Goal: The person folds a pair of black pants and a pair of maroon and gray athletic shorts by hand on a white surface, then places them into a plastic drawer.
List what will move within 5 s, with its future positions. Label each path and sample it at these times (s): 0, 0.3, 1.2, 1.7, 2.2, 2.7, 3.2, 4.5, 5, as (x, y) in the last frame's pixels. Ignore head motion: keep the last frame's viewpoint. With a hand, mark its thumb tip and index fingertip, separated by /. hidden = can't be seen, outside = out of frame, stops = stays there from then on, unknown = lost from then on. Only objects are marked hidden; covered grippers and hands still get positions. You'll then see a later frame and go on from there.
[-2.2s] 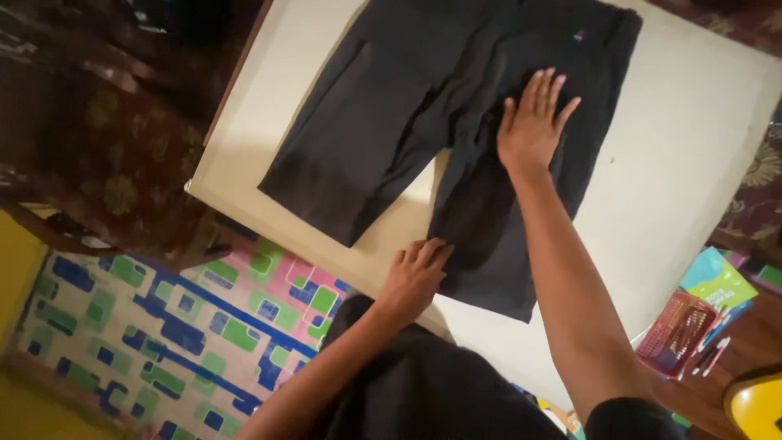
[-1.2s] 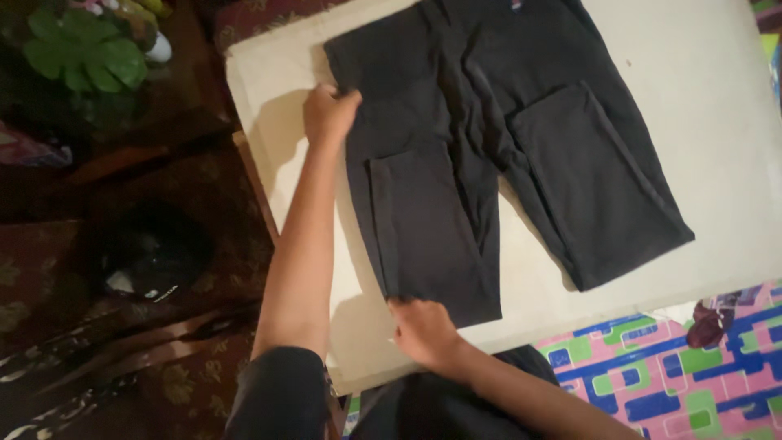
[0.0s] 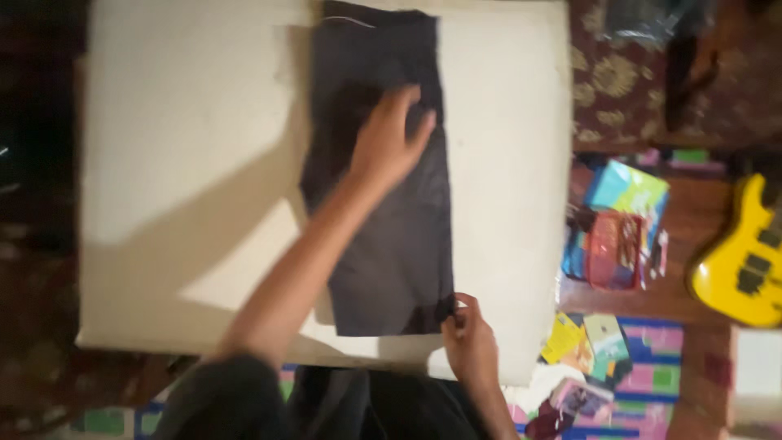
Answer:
black pants: (381, 177) (379, 175) (381, 211) (389, 209) (388, 203) (391, 211) (384, 192) (395, 211) (391, 257)
left hand: (430, 120)/(413, 96) (350, 291)/(321, 280) (366, 262)/(356, 227) (367, 199)/(364, 161) (380, 128)/(368, 92) (366, 142)/(322, 112) (343, 87)/(348, 79) (331, 320)/(329, 296) (345, 264)/(338, 242)
right hand: (446, 317)/(458, 294) (431, 308)/(452, 293) (403, 249)/(437, 223) (425, 149)/(455, 118) (432, 69)/(454, 31) (427, 172)/(479, 145) (429, 108)/(421, 106) (420, 338)/(417, 316) (434, 258)/(450, 234)

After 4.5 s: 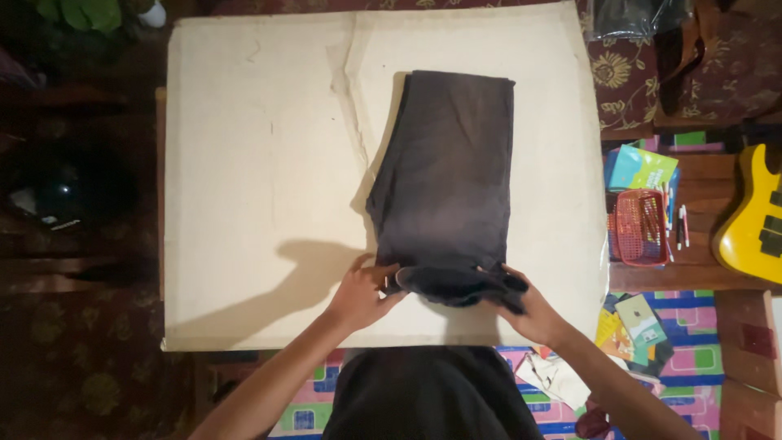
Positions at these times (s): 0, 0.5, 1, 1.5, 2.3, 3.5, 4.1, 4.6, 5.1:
black pants: (446, 196) (457, 228) (447, 203) (446, 210) (452, 210) (452, 209) (472, 246) (501, 332) hidden
left hand: (405, 296)/(398, 277) (416, 238)/(402, 225) (409, 191)/(390, 183) (386, 281)/(367, 266) (435, 212)/(426, 176) (450, 187)/(433, 155) (456, 213)/(446, 178) outside outside
right hand: (486, 308)/(479, 289) (495, 225)/(504, 205) (475, 179)/(496, 163) (501, 280)/(524, 252) (469, 180)/(492, 147) (461, 208)/(474, 178) (472, 363)/(499, 342) outside outside

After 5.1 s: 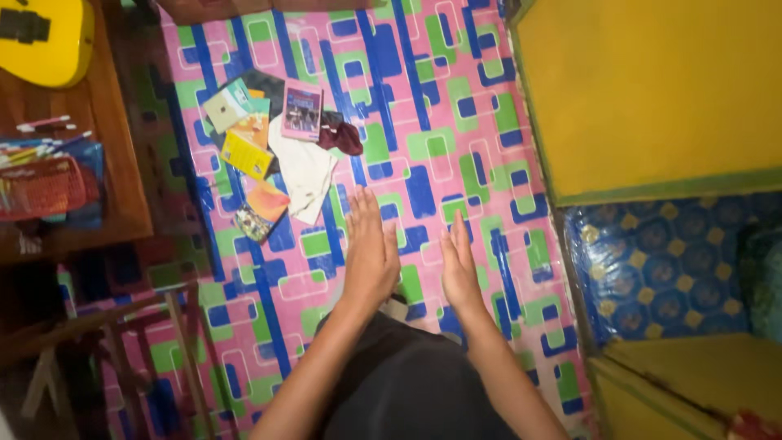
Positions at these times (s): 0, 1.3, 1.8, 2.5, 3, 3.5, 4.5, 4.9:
cream plastic drawer with pink front: hidden outside outside outside (417, 213) outside outside outside
left hand: (389, 222)/(365, 186) outside outside (307, 146)/(306, 130) (482, 255)/(476, 257) (490, 401)/(490, 398) outside outside
right hand: (446, 233)/(458, 209) outside outside outside (465, 98)/(432, 113) outside outside outside

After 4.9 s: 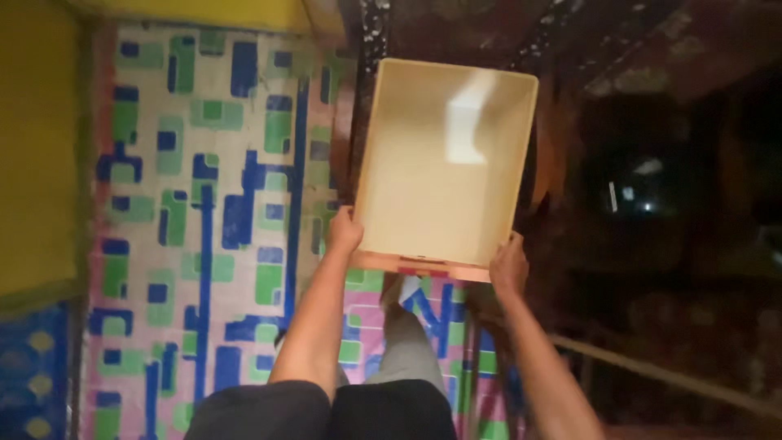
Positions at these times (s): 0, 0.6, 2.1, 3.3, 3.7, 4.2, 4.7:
black pants: hidden hidden outside (449, 241) (443, 143) (435, 118) (435, 118)
cream plastic drawer with pink front: (442, 169) (426, 148) stops
left hand: (358, 217)/(354, 206) (353, 190)/(340, 170) outside (400, 241)/(383, 214) (384, 159)/(354, 148) (398, 178)/(378, 167) (475, 187)/(473, 170)
right hand: (503, 248)/(511, 237) (489, 219)/(508, 195) outside (515, 276)/(498, 258) (499, 154)/(506, 141) (458, 203)/(458, 198) (558, 249)/(555, 237)

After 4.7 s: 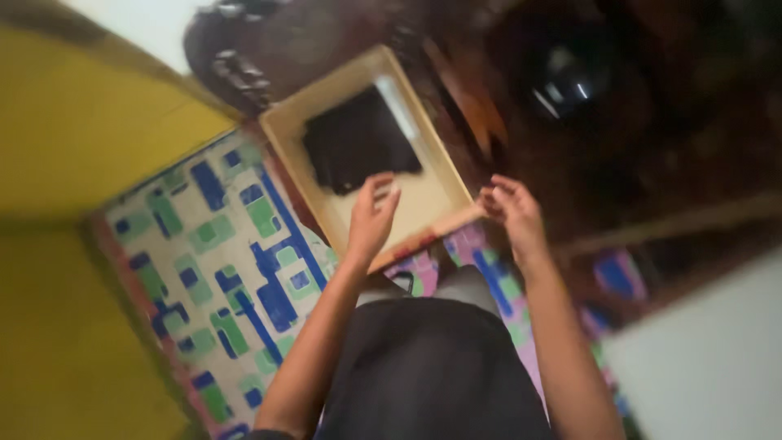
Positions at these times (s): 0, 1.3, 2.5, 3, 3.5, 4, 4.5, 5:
left hand: (399, 192)/(391, 177) outside outside outside outside outside outside outside
right hand: (498, 194)/(493, 184) outside outside outside outside outside outside outside

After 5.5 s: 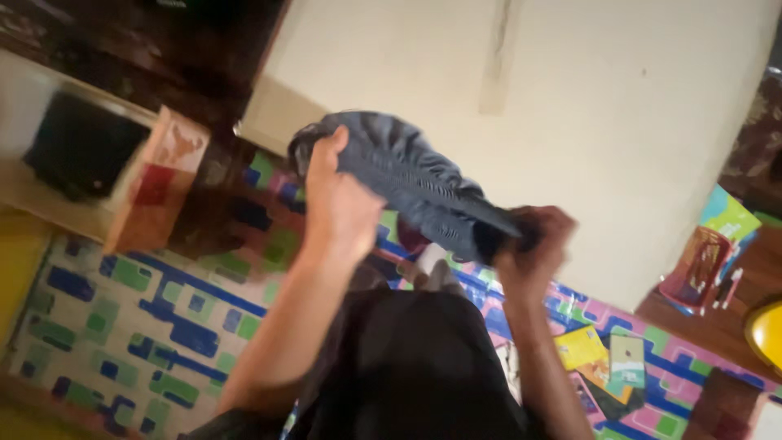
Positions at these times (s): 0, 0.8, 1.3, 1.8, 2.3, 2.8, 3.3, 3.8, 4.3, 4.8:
maroon and gray athletic shorts: (415, 189) (420, 166) (447, 131) (483, 126) (473, 100) (477, 91) (498, 64) (486, 87) (485, 121) (490, 136)
left hand: (341, 144)/(377, 143) (383, 219)/(381, 166) (351, 119)/(363, 98) (371, 62)/(373, 55) (410, 18)/outside outside (467, 20)/outside (461, 239)/(464, 186) (437, 224)/(447, 204) (450, 237)/(455, 213)
right hand: (509, 233)/(529, 204) (487, 165)/(492, 157) (619, 179)/(636, 145) (695, 127)/(683, 134) (570, 62)/(576, 19) (616, 30)/(626, 22) (569, 76)/(599, 43) (565, 266)/(577, 238) (618, 266)/(623, 254) (625, 275)/(629, 263)

